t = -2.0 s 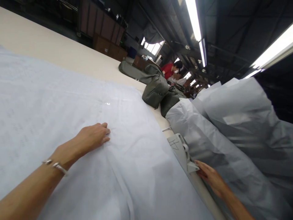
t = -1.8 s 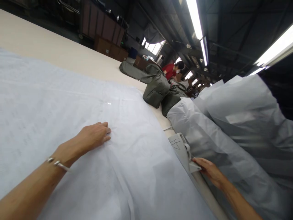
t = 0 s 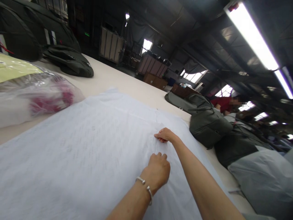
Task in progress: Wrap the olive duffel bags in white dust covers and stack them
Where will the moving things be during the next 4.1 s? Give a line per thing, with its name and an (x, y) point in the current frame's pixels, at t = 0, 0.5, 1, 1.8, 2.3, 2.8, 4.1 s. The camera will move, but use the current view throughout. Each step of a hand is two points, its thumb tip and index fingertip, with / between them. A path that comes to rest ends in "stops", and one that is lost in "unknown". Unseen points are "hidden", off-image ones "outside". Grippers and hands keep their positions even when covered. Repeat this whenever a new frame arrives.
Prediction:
white dust cover: (121, 162) (122, 162) (124, 162) (124, 174) outside hidden hidden
left hand: (166, 169)/(166, 170) (166, 168)/(165, 170) (167, 171)/(165, 170) (165, 166)/(165, 166) (175, 184)/(177, 178) unknown
right hand: (155, 137)/(159, 138) (156, 135)/(163, 140) (160, 135)/(165, 142) outside unknown

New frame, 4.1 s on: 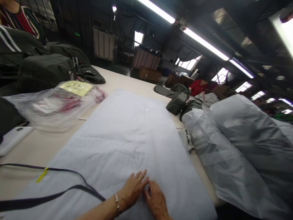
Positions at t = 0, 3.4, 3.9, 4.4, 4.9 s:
white dust cover: (128, 162) (133, 158) (131, 157) stops
left hand: (138, 188)/(148, 179) (147, 199)/(147, 193) unknown
right hand: (146, 189)/(145, 183) (149, 135)/(151, 135) (144, 138)/(147, 136) (147, 132)/(150, 133) (151, 151)/(150, 148)

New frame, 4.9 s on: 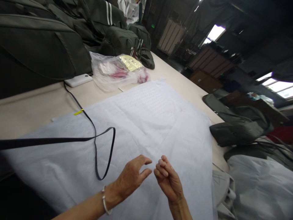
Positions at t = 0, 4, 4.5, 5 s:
white dust cover: (137, 150) (137, 142) (132, 150) (132, 149)
right hand: (165, 164)/(164, 159) (168, 128)/(173, 125) (162, 141)/(167, 135) (161, 135)/(166, 130)

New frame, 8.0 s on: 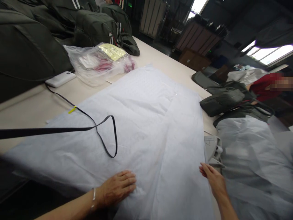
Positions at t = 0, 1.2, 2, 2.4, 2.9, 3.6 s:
white dust cover: (135, 141) (129, 144) (128, 137) (130, 132) stops
left hand: (131, 190)/(136, 190) (131, 190)/(136, 189) (128, 142)/(129, 130) (138, 127)/(138, 117) (123, 175)/(132, 159) (124, 184)/(123, 186)
right hand: (200, 165)/(200, 166) (146, 152)/(151, 155) (143, 142)/(151, 135) (150, 126)/(157, 121) (152, 143)/(157, 133) (144, 162)/(145, 153)

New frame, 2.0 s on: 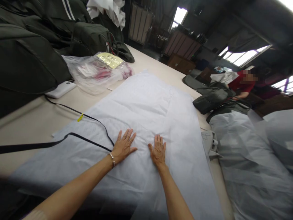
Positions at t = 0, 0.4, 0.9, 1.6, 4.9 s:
white dust cover: (135, 141) (136, 136) (137, 136) (138, 136) (154, 144)
left hand: (136, 146)/(136, 134) (143, 130)/(142, 120) (137, 178)/(143, 161) (140, 187)/(139, 188) (143, 207)/(150, 198)
right hand: (150, 144)/(156, 136) (154, 128)/(159, 123) (160, 143)/(162, 134) (154, 162)/(153, 154) (179, 167)/(175, 163)

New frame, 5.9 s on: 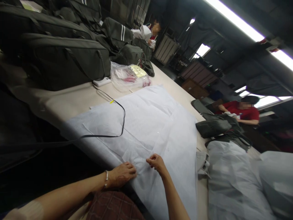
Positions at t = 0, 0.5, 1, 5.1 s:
white dust cover: (146, 137) (145, 137) (141, 136) (139, 134)
left hand: (132, 180)/(136, 177) (132, 180)/(134, 178) (133, 178)/(132, 178) (122, 78)/(123, 77)
right hand: (147, 160)/(150, 160) (142, 158)/(144, 158) (151, 148)/(150, 154) (141, 169)/(140, 172)

